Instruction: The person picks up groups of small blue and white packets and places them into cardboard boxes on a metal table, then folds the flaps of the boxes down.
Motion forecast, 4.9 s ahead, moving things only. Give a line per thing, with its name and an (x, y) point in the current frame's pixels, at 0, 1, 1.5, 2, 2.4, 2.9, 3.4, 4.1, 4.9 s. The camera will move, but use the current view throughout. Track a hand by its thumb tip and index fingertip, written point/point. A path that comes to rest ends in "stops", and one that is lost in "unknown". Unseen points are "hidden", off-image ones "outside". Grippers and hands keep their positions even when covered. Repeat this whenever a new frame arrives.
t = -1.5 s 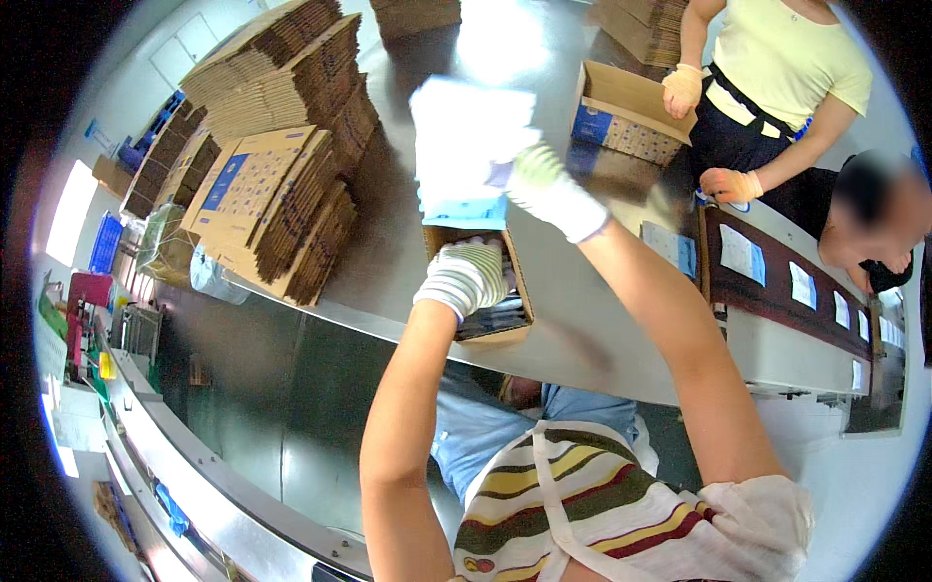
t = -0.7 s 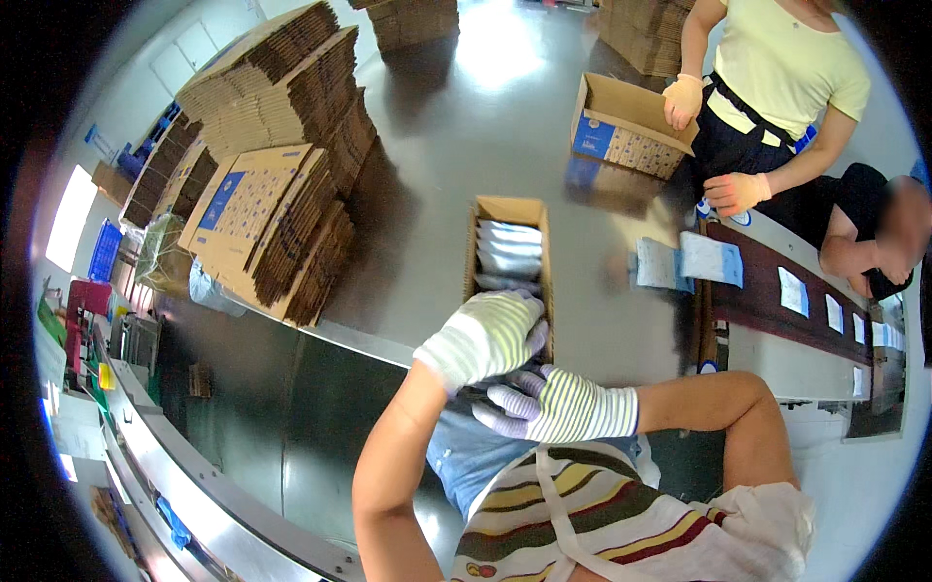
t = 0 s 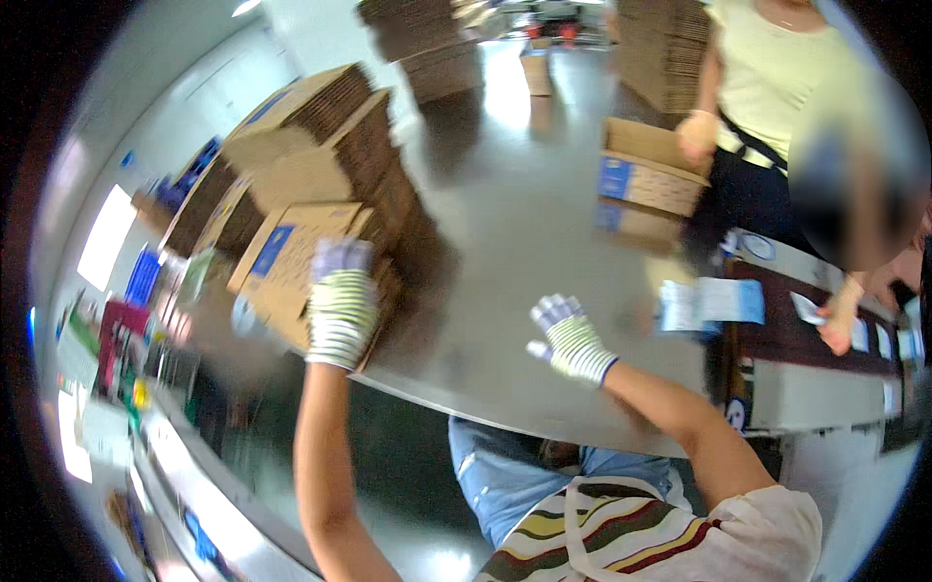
brown cardboard box with blue label: (291, 265) (272, 270) (573, 333) (566, 328) (534, 331) (525, 323) (488, 316) (520, 352) (497, 353)
left hand: (364, 284)/(362, 246) (284, 327)/(273, 305) (311, 391)/(290, 353) (422, 349)/(400, 306) (440, 362)/(451, 301) (510, 319)/(486, 336) (495, 355)/(464, 325) (444, 443)/(440, 415) (521, 431)/(521, 391)
right hand: (534, 344)/(539, 308) (533, 361)/(534, 336) (640, 254)/(602, 239) (632, 271)/(615, 246) (565, 325)/(580, 321) (553, 308)/(559, 302) (590, 321)/(603, 274) (516, 391)/(506, 357) outside

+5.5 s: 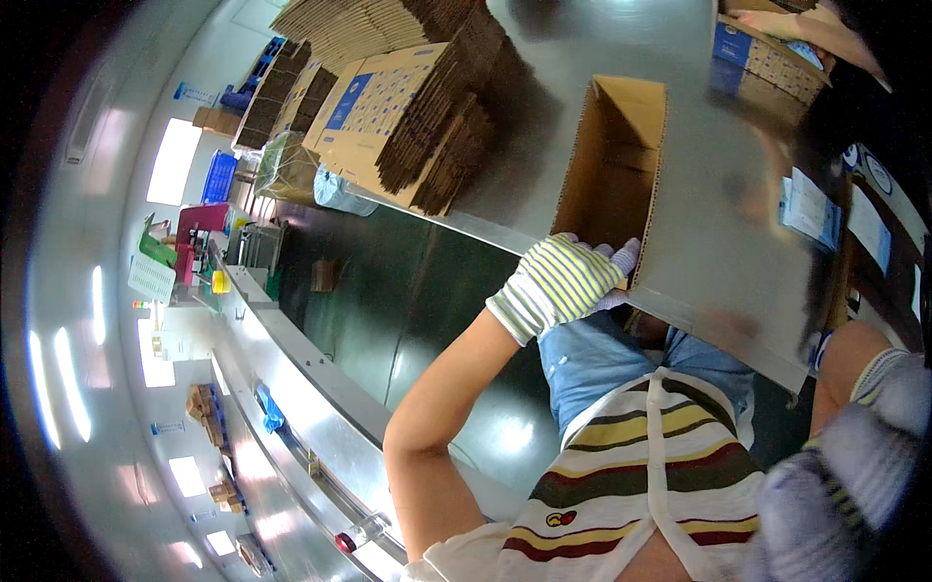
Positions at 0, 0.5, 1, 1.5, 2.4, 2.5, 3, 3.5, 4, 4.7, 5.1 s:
brown cardboard box with blue label: (612, 182) (593, 181) (614, 159) (610, 157) (606, 158) (606, 158) (607, 158) (612, 161) (615, 163) (606, 160) (605, 155)
bunch of blue and white packets: hidden hidden hidden hidden (822, 210) (822, 210) (822, 210) (822, 210) (822, 210) (805, 223) (763, 204)
left hand: (624, 296)/(630, 244) (617, 295)/(613, 240) (644, 266)/(639, 215) (650, 259)/(645, 210) (653, 260)/(644, 214) (653, 259)/(644, 212) (657, 256)/(645, 212) (652, 257)/(644, 211) (653, 259)/(645, 214) (655, 260)/(644, 220) (649, 262)/(650, 212)
right hand: (583, 520)/(549, 515) (701, 426)/(704, 404) (662, 260)/(671, 218) (629, 282)/(653, 221) (632, 280)/(654, 222) (630, 279)/(652, 222) (629, 276)/(653, 220) (650, 304)/(662, 250) (913, 276)/(912, 237) (796, 244)/(791, 190) (738, 241)/(744, 182)

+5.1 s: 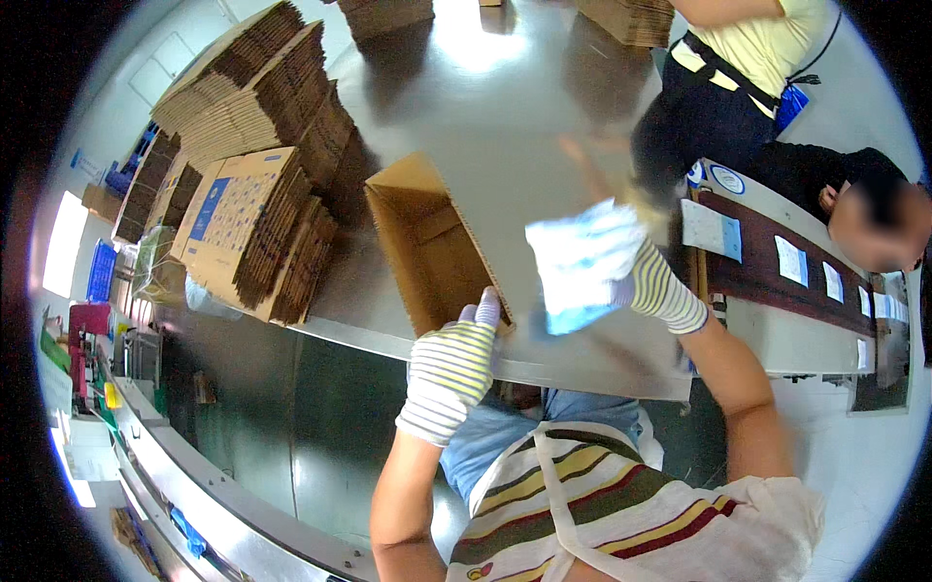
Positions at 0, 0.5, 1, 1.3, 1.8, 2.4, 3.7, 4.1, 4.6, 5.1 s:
brown cardboard box with blue label: (434, 250) (450, 238) (476, 259) (465, 266) (448, 253) (444, 255) (454, 257) (456, 260) (427, 280) (414, 277)
bunch of blue and white packets: (582, 266) (443, 284) (471, 319) (478, 338) hidden hidden hidden (461, 345) stops
bunch of blue and white packets: hidden (654, 239) (654, 239) (654, 239) (654, 239) (654, 239) (435, 251) (463, 274) (444, 295) hidden
left hand: (494, 340)/(484, 294) (506, 341)/(499, 312) (480, 247)/(477, 244) (489, 310)/(482, 298) (514, 322)/(494, 308) (503, 323)/(489, 306) (499, 325)/(481, 310) (456, 216)/(451, 209) (452, 262)/(444, 264) (466, 296)/(450, 272)
right hand: (577, 296)/(572, 242) (477, 290)/(459, 240) (493, 365)/(486, 268) (502, 366)/(494, 273) (519, 364)/(525, 251) (670, 221)/(670, 191) (462, 267)/(453, 213) (474, 290)/(472, 213) (466, 374)/(443, 353) (503, 367)/(491, 336)

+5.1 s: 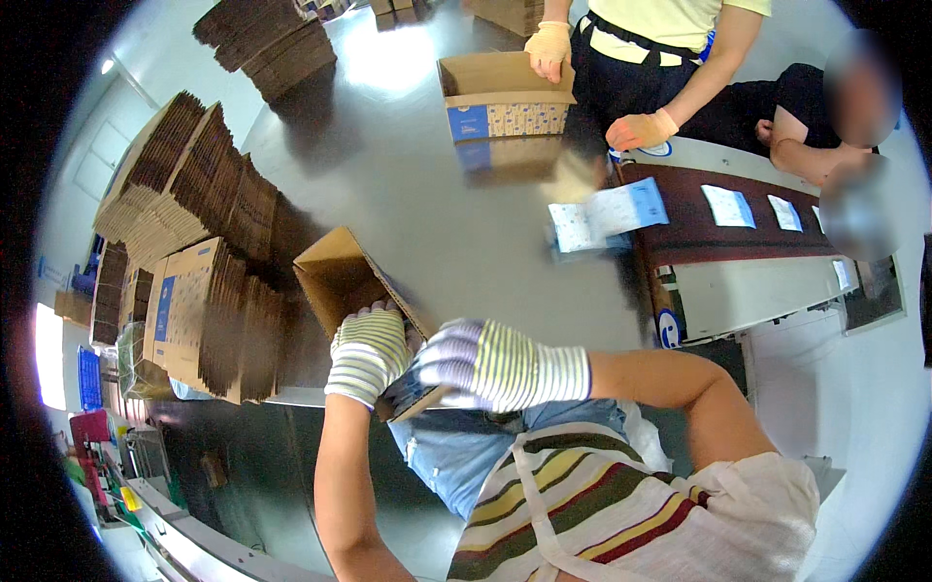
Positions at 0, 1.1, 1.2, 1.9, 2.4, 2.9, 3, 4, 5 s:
brown cardboard box with blue label: (371, 320) (383, 320) (384, 318) (397, 313) (398, 244) (386, 29) stops
bunch of blue and white packets: (585, 227) (550, 276) (512, 287) (332, 301) (373, 242) hidden hidden hidden hidden
left hand: (408, 335)/(390, 314) (408, 339)/(387, 320) (410, 338)/(388, 318) (417, 330)/(396, 312) (395, 303)/(389, 277) (428, 377)/(411, 352) (428, 379)/(411, 354) (196, 287)/(192, 265) (208, 255)/(204, 224)
right hand: (451, 398)/(429, 373) (568, 288)/(544, 234) (527, 294)/(504, 232) (350, 289)/(324, 219) (392, 340)/(370, 323) (425, 325)/(416, 281) (443, 339)/(437, 300) (451, 363)/(448, 333) (450, 359)/(452, 332)

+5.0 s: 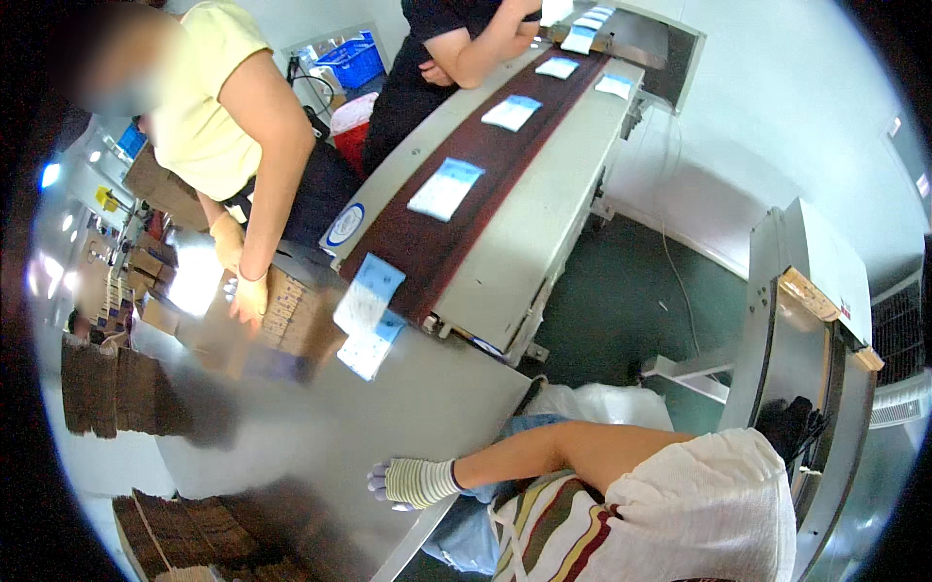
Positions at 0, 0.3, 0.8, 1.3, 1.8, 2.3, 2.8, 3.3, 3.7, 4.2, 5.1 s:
brown cardboard box with blue label: hidden hidden hidden hidden outside (338, 560) (320, 548) (307, 560) (314, 558) (322, 546) (330, 541)
left hand: (231, 577)/(209, 562) (232, 576)/(208, 559) outside/(228, 580) outside unknown
right hand: (398, 508)/(378, 494) (399, 508)/(381, 496) (398, 510)/(380, 497) (400, 506)/(383, 495) (377, 487)/(365, 468) (295, 444)/(303, 448) (272, 460)/(267, 448) (278, 477)/(266, 466) (316, 520)/(317, 502) (316, 511)/(306, 498) (349, 557)/(316, 538)

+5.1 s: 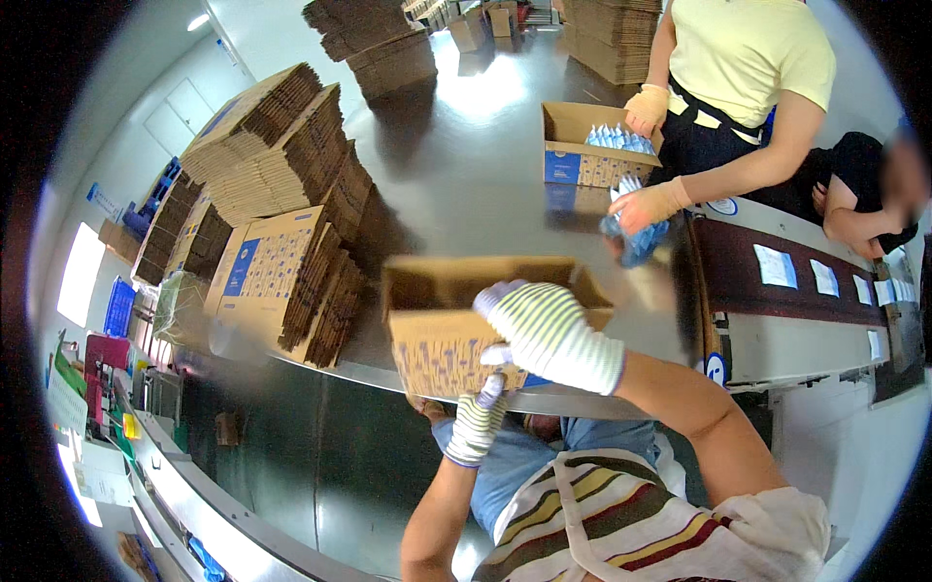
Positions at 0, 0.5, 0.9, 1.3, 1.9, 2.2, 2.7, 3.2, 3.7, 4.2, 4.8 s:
brown cardboard box with blue label: (488, 323) (477, 328) (476, 290) (465, 287) (472, 283) (473, 284) (469, 285) (476, 280) (475, 284) (466, 284) (477, 292)
bunch of blue and white packets: hidden hidden (664, 265) (664, 265) (664, 265) (664, 265) (664, 265) (664, 265) (598, 354) (472, 303) (493, 344)
left hand: (492, 377)/(483, 349) (392, 404)/(364, 354) (505, 380)/(490, 367) (514, 374)/(494, 366) (519, 365)/(494, 366) (524, 362)/(497, 364) (521, 360)/(495, 362) (527, 356)/(499, 358) (529, 359)/(507, 352) (514, 366)/(515, 340) (485, 318)/(480, 306)
right hand: (491, 351)/(496, 307) (489, 373)/(476, 343) (488, 305)/(489, 276) (499, 332)/(479, 301) (522, 334)/(521, 295) (565, 362)/(566, 342) (568, 370)/(568, 346) (676, 252)/(664, 231) (610, 369)/(599, 317) (489, 325)/(471, 280) (511, 384)/(500, 304)

